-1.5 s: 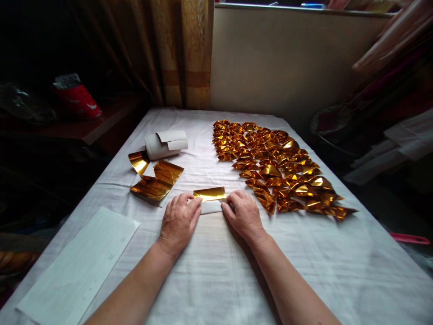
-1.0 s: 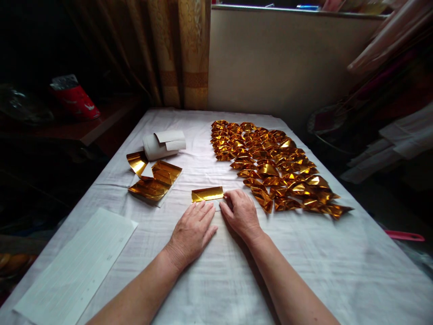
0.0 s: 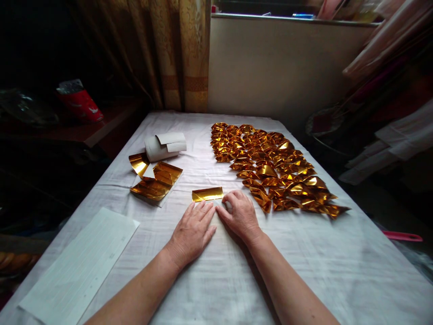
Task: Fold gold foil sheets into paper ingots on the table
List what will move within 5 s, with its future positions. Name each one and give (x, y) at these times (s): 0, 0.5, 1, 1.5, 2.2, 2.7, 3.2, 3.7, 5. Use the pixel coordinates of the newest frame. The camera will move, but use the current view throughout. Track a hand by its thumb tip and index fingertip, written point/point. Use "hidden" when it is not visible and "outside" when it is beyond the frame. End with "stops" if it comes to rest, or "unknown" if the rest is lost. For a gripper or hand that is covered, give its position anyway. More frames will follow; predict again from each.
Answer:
white-backed gold foil sheet: (208, 200) (208, 201) (206, 200) (208, 199) (208, 203) (213, 209) (211, 208) (209, 203) (209, 204)
left hand: (214, 226)/(216, 208) (198, 235)/(201, 212) (195, 234)/(199, 212) (197, 214)/(198, 208) (195, 207)/(196, 204) (200, 212)/(206, 202) (207, 227)/(209, 210) (201, 216)/(204, 215) (199, 213)/(205, 209)
right hand: (219, 204)/(223, 204) (225, 204)/(222, 204) (210, 219)/(204, 213) (221, 206)/(222, 194) (225, 207)/(223, 206) (226, 199)/(228, 186) (235, 214)/(224, 213) (225, 209)/(221, 211) (219, 207)/(218, 208)

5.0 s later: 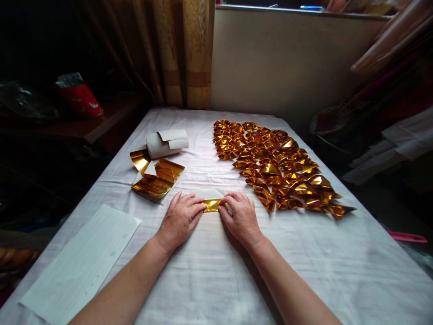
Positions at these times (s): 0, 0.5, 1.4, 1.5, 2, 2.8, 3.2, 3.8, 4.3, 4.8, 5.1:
left hand: (201, 211)/(207, 207) (213, 226)/(217, 210) (197, 218)/(199, 215) (197, 217)/(202, 209) (203, 212)/(203, 211) (203, 216)/(203, 215) (202, 211)/(201, 214) (201, 210)/(201, 210) (198, 210)/(202, 209) (206, 213)/(207, 210) (215, 215)/(214, 210)
right hand: (221, 205)/(220, 207) (226, 206)/(223, 206) (226, 205)/(222, 204) (223, 206)/(220, 203) (208, 214)/(205, 210) (211, 214)/(210, 218) (210, 211)/(212, 216) (209, 210)/(211, 213) (216, 211)/(214, 215) (239, 207)/(229, 201) (234, 206)/(225, 201)

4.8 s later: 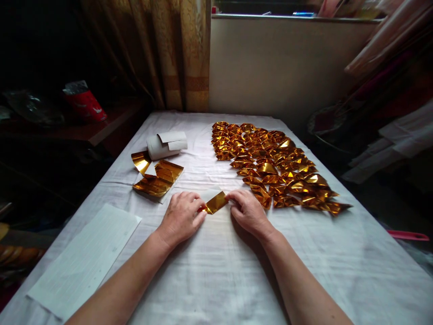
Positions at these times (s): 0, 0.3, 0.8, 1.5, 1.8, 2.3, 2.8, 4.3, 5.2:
white-backed gold foil sheet: (213, 202) (217, 202) (212, 201) (212, 201) (211, 200) (210, 201) (209, 200) (208, 201) (204, 201)
left hand: (203, 212)/(204, 209) (212, 213)/(211, 209) (203, 208)/(207, 207) (206, 208)/(208, 207) (206, 206)/(206, 207) (207, 214)/(210, 211) (208, 215)/(214, 209) (209, 213)/(211, 211) (192, 198)/(192, 195)
right hand: (236, 206)/(227, 200) (231, 204)/(223, 199) (226, 207)/(218, 202) (229, 208)/(216, 202) (220, 207)/(213, 203) (217, 203)/(217, 204) (216, 201)/(218, 203) (214, 209)/(209, 205) (209, 209)/(211, 206)

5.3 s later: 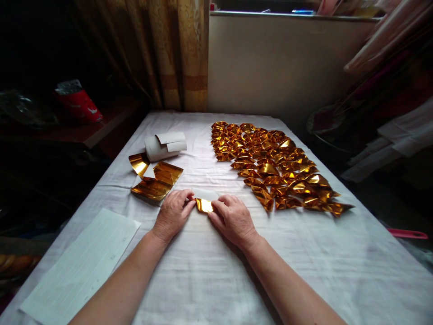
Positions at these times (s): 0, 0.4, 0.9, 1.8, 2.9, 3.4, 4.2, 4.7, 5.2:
left hand: (193, 201)/(192, 198) (198, 202)/(197, 203) (199, 208)/(200, 207) (198, 202)/(197, 198) (194, 202)/(196, 202) (186, 202)/(189, 205) (200, 210)/(201, 204) (206, 209)/(205, 203) (208, 213)/(210, 203)
right hand: (211, 212)/(212, 208) (211, 214)/(212, 208) (212, 210)/(213, 208) (219, 202)/(218, 203) (214, 221)/(214, 200) (212, 221)/(213, 200) (216, 218)/(215, 201) (217, 218)/(214, 203) (221, 216)/(214, 205)

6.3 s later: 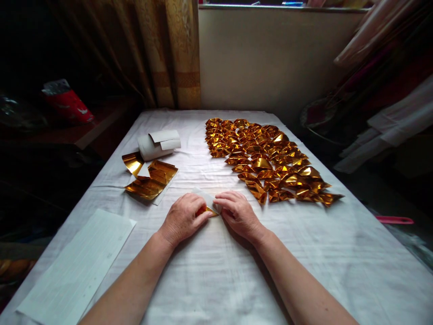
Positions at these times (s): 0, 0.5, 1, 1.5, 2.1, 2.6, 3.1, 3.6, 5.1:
white-backed gold foil sheet: (210, 206) (208, 206) (208, 203) (208, 204) (208, 202) (206, 202) (205, 204) (209, 203) (204, 197)
left hand: (211, 213)/(204, 215) (202, 207)/(204, 208) (210, 214)/(206, 216) (210, 215)/(206, 218) (205, 218)/(204, 217) (205, 218)/(204, 218) (204, 218)/(204, 217) (204, 218)/(210, 212) (203, 213)/(202, 205)
right hand: (223, 207)/(212, 204) (216, 212)/(211, 214) (215, 208)/(214, 209) (215, 201)/(214, 204) (212, 192)/(210, 183) (209, 191)/(206, 191) (207, 196)/(199, 189) (219, 203)/(209, 195) (213, 200)/(207, 198)

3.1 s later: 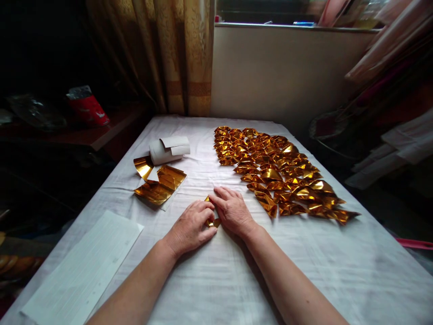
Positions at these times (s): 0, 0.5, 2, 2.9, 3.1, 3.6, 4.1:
white-backed gold foil sheet: (213, 212) (218, 211) (213, 205) (207, 201) (204, 206) stops
left hand: (212, 227)/(212, 226) (212, 227)/(219, 222) (211, 222)/(211, 213) (197, 211)/(207, 201) (191, 211)/(198, 199) (193, 216)/(195, 215) (192, 216)/(192, 212)
right hand: (215, 204)/(207, 197) (228, 212)/(217, 203) (222, 209)/(215, 206) (215, 203)/(212, 204) (217, 210)/(213, 213) (215, 214)/(211, 218) (214, 208)/(209, 210)

